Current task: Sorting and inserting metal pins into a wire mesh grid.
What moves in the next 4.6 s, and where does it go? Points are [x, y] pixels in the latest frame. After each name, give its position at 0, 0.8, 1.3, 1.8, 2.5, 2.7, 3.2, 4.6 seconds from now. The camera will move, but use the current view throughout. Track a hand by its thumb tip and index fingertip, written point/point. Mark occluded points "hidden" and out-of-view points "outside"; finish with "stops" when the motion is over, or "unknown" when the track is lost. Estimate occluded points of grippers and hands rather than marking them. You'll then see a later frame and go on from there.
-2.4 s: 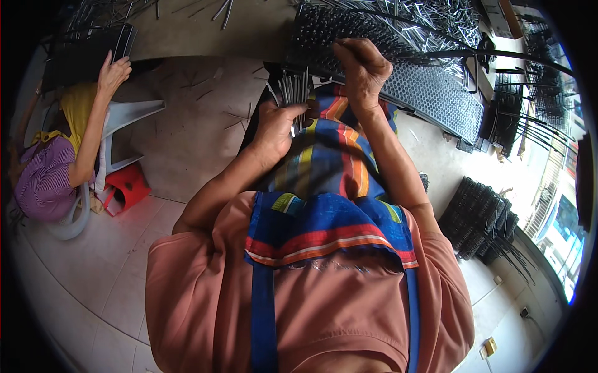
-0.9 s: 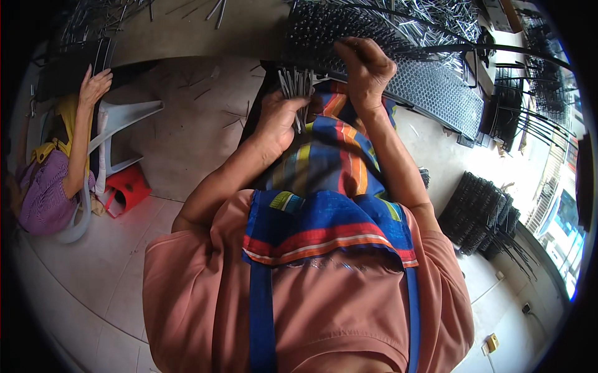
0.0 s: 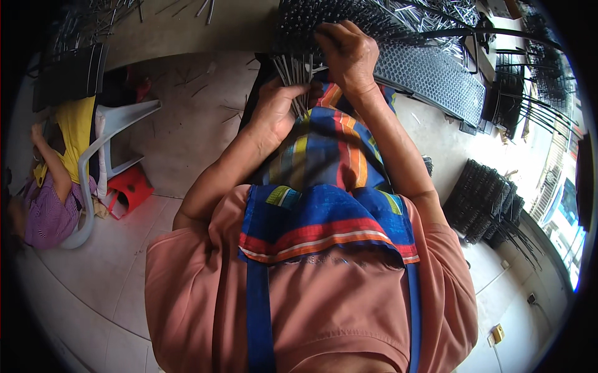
bundle of thin metal pins: [295, 80] [306, 85] [306, 91] [302, 95] [303, 82] [305, 82] [300, 85] [313, 84]
left hand: [309, 85]/[310, 73] [321, 88]/[326, 81] [320, 89]/[324, 82] [314, 102]/[318, 93] [316, 85]/[320, 76] [321, 86]/[325, 74] [312, 89]/[317, 80] [327, 86]/[330, 80]
right hand: [319, 36]/[322, 29] [331, 66]/[331, 67] [325, 75]/[326, 76] [346, 43]/[347, 38] [339, 46]/[337, 33] [342, 61]/[347, 47] [343, 43]/[346, 38] [354, 46]/[357, 41]

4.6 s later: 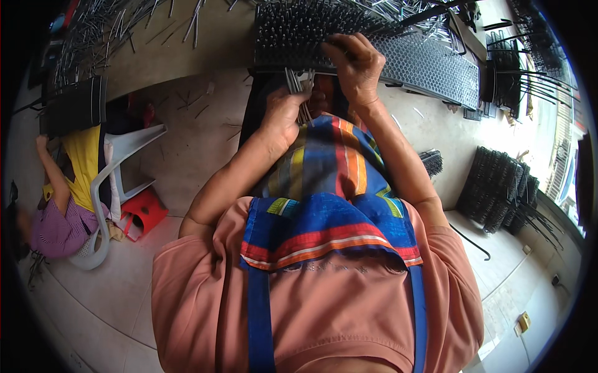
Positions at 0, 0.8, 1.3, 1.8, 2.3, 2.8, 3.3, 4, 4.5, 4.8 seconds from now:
bundle of thin metal pins: [299, 91] [307, 92] [305, 104] [306, 95] [311, 93] [314, 93] [317, 94] [315, 96] stops
left hand: [313, 91]/[316, 84] [320, 89]/[325, 81] [312, 111]/[320, 102] [313, 102]/[317, 92] [317, 97]/[323, 86] [320, 97]/[324, 85] [323, 96]/[327, 85] [325, 97]/[332, 90] [316, 107]/[322, 99] [316, 105]/[322, 94]
right hand: [331, 47]/[333, 41] [326, 73]/[327, 68] [350, 48]/[353, 44] [344, 50]/[347, 44] [346, 47]/[348, 39] [347, 49]/[348, 36] [343, 47]/[341, 30] [352, 69]/[351, 71] [370, 52]/[372, 49] [356, 55]/[359, 51]

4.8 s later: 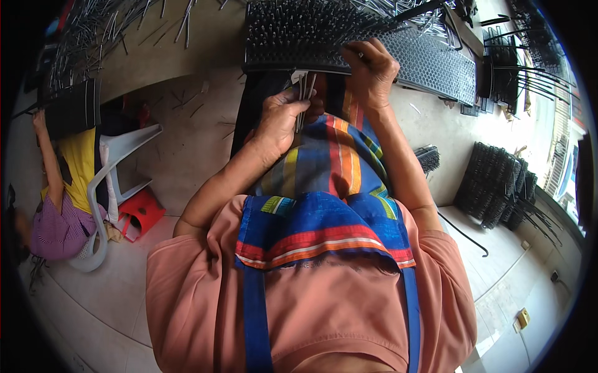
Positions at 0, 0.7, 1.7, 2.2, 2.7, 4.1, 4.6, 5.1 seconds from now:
bundle of thin metal pins: [305, 97] [306, 96] [266, 105] [262, 102] hidden hidden hidden hidden
left hand: [309, 103]/[315, 92] [310, 99]/[316, 91] [268, 97]/[275, 95] [267, 96]/[273, 91] [276, 88]/[280, 84] outside outside outside
right hand: [349, 52]/[351, 48] [346, 48]/[349, 37] [278, 35]/[280, 31] [258, 45]/[259, 38] [275, 64]/[275, 59] [337, 109]/[336, 101] outside outside

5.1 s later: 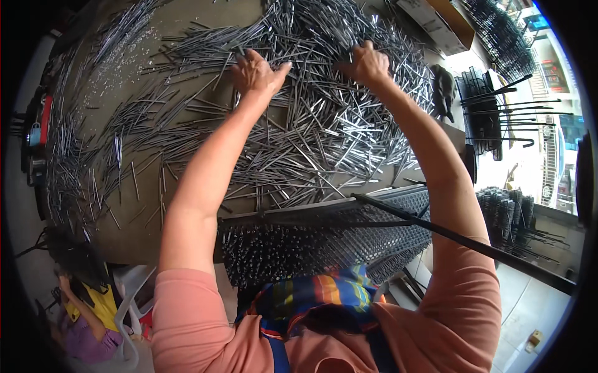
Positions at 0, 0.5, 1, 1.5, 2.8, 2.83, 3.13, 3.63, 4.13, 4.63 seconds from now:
thick bundle of metal pins: hidden hidden hidden [272, 78] [325, 37] [313, 41] [274, 95] [233, 92] [294, 75] [172, 216]
black wire mesh rack with hook: [329, 241] [329, 241] [329, 241] [329, 241] [329, 241] [329, 241] [329, 241] [329, 241] [329, 241] [337, 206]
left hand: [288, 66]/[251, 55] [288, 65]/[261, 54] [262, 71]/[251, 67] [264, 78]/[252, 71] [345, 62]/[322, 48] [346, 65]/[325, 54] [286, 116]/[278, 113] [253, 82]/[250, 83] [325, 61]/[318, 65] [191, 218]/[190, 215]
right hand: [335, 65]/[357, 55] [336, 79]/[358, 57] [257, 135]/[276, 97] [326, 143]/[322, 129] [345, 59]/[315, 71] [344, 63]/[316, 75] [304, 109]/[312, 119] [350, 58]/[340, 74] [350, 79]/[335, 107] [451, 178]/[462, 170]

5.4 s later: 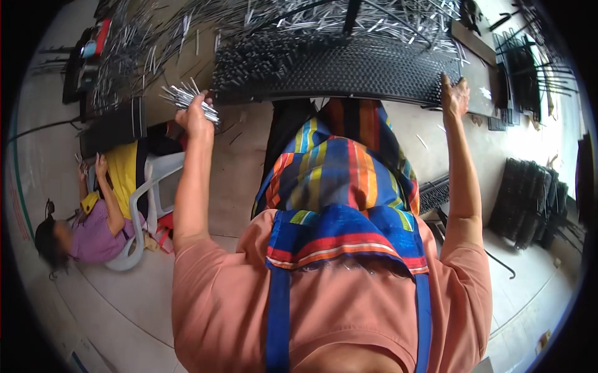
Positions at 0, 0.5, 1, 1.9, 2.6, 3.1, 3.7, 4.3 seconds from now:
thick bundle of metal pins: [192, 103] [325, 133] [317, 110] [342, 115] [337, 115] [334, 91] stops
left hand: [203, 94]/[197, 94] [335, 155]/[346, 127] [330, 129]/[334, 118] [348, 139]/[359, 117] [348, 124]/[357, 116] [352, 102]/[351, 93] stops
right hand: [442, 73]/[462, 80] [311, 85]/[297, 91] [365, 77]/[358, 75] [349, 80]/[347, 75] [381, 58]/[378, 60] [372, 37]/[373, 31] [358, 38]/[358, 34] [362, 43]/[359, 37]

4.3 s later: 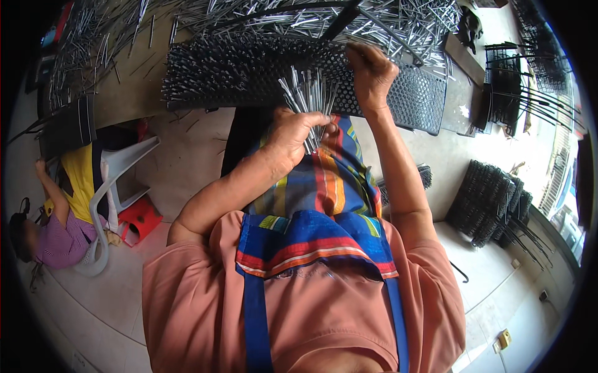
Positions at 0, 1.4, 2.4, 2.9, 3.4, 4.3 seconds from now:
right hand: [352, 52]/[350, 45] [361, 45]/[366, 40] [351, 82]/[350, 90] [364, 53]/[368, 49] [342, 45]/[347, 40] [337, 62]/[339, 65]

